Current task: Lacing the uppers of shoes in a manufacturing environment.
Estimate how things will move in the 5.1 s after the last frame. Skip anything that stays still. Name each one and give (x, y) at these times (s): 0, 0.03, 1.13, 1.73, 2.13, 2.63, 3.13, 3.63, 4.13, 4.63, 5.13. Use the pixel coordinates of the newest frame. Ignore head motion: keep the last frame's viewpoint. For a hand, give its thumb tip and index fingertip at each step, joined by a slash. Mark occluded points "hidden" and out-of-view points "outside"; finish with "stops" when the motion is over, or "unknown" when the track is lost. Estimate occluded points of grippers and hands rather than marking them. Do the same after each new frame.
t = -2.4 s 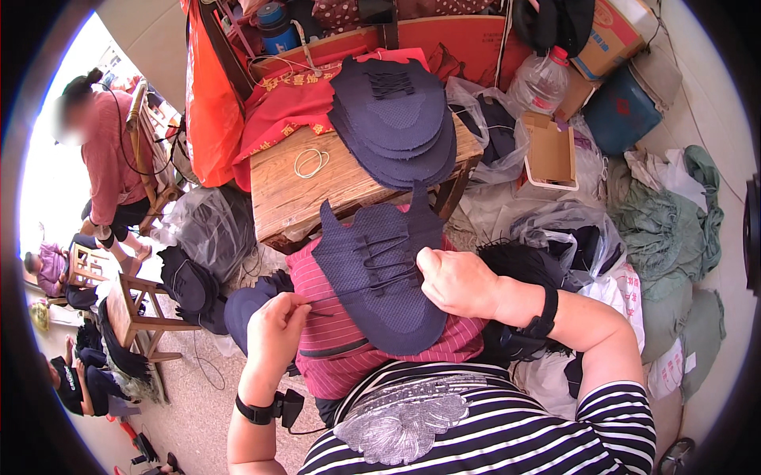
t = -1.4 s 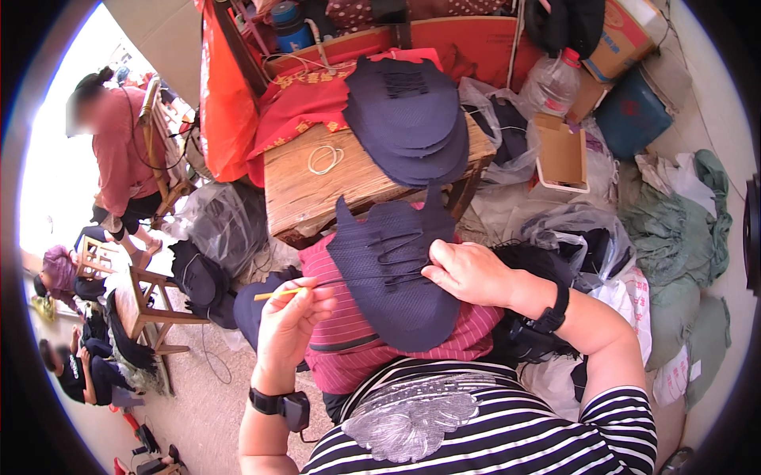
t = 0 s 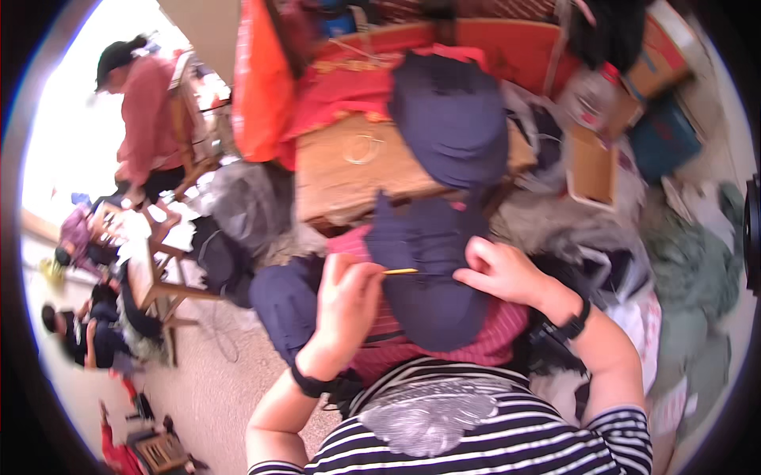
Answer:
navy shoe upper: (433, 268) (431, 270) (448, 272) (453, 268) (453, 270) (449, 273) (451, 273) (455, 273) (458, 274) (459, 273) (453, 281)
yellow lacing needle: (397, 272) (398, 274) (416, 270) (423, 264) (424, 267) (424, 265) (431, 267) (450, 260) (478, 265) (483, 264) (492, 275)
dark shoelace: (433, 255) (433, 256) (450, 256) (454, 255) (451, 259) (451, 261) (447, 263) (457, 271) stops
left hand: (379, 276)/(379, 273) (378, 276)/(378, 274) (400, 277)/(401, 272) (404, 272)/(406, 265) (403, 273)/(405, 267) (405, 269)/(409, 262) (422, 271)/(420, 265) (440, 296)/(429, 253) (451, 298)/(437, 237) (429, 261)/(412, 227) (421, 256)/(404, 245)
right hand: (460, 279)/(482, 269) (460, 279)/(481, 269) (460, 279)/(471, 262) (459, 279)/(469, 261) (459, 281)/(470, 262) (460, 280)/(467, 262) (457, 271)/(459, 264) (472, 253)/(477, 258) (485, 266)/(505, 274) (493, 273)/(508, 281) (496, 288)/(520, 288)

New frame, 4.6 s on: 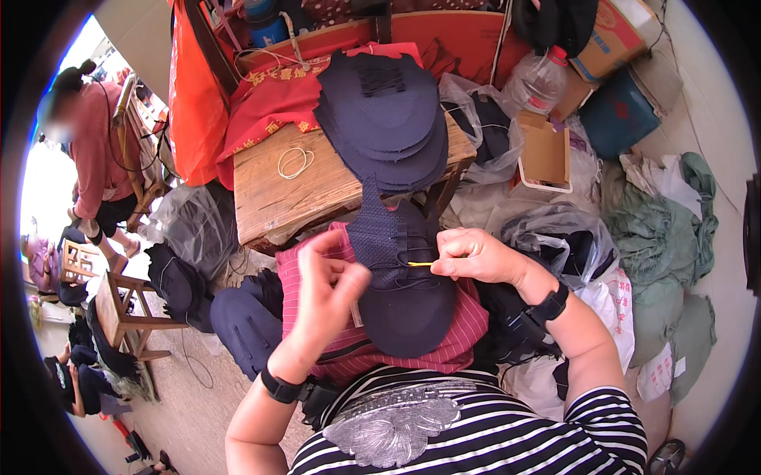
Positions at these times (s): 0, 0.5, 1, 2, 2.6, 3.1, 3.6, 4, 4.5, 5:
navy shoe upper: (398, 277) (396, 284) (394, 286) (388, 288) (388, 285) (388, 285) (389, 285) (393, 289) (386, 293) (382, 301)
yellow lacing needle: (423, 264) (435, 274) (436, 248) (437, 226) (437, 234) (425, 262) (416, 262) (388, 271) (383, 281) (371, 298)
dark shoelace: (398, 270) (398, 273) (397, 275) (394, 274) (396, 265) (396, 266) (393, 266) (399, 278) (394, 285) (385, 293)
left hand: (363, 269)/(342, 236) (359, 263)/(340, 254) (357, 277)/(336, 248) (355, 319)/(376, 292) (383, 330)/(397, 292) unknown
right hand: (435, 272)/(453, 278) (441, 287)/(467, 283) (434, 255)/(408, 240) (428, 238)/(422, 230) (440, 250)/(434, 238) (445, 272)/(443, 263) (438, 262)/(439, 258) (411, 261)/(412, 265) (395, 246)/(405, 262) (390, 260)/(404, 260)

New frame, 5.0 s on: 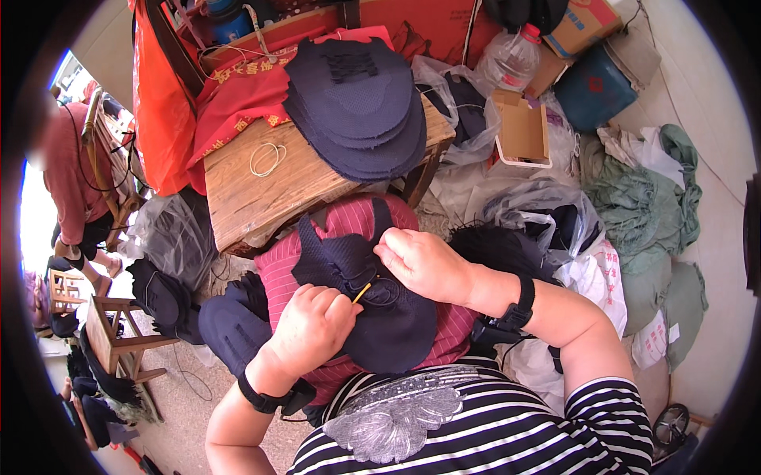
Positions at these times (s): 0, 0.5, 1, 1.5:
yellow lacing needle: (360, 294) (357, 301) (340, 302) (357, 295)
left hand: (357, 313)/(340, 318) (350, 319)/(333, 324) (335, 323)/(319, 330) (350, 314)/(338, 312)
right hand: (376, 253)/(390, 251) (375, 256)/(386, 254) (379, 244)/(394, 245) (393, 267)/(388, 257)

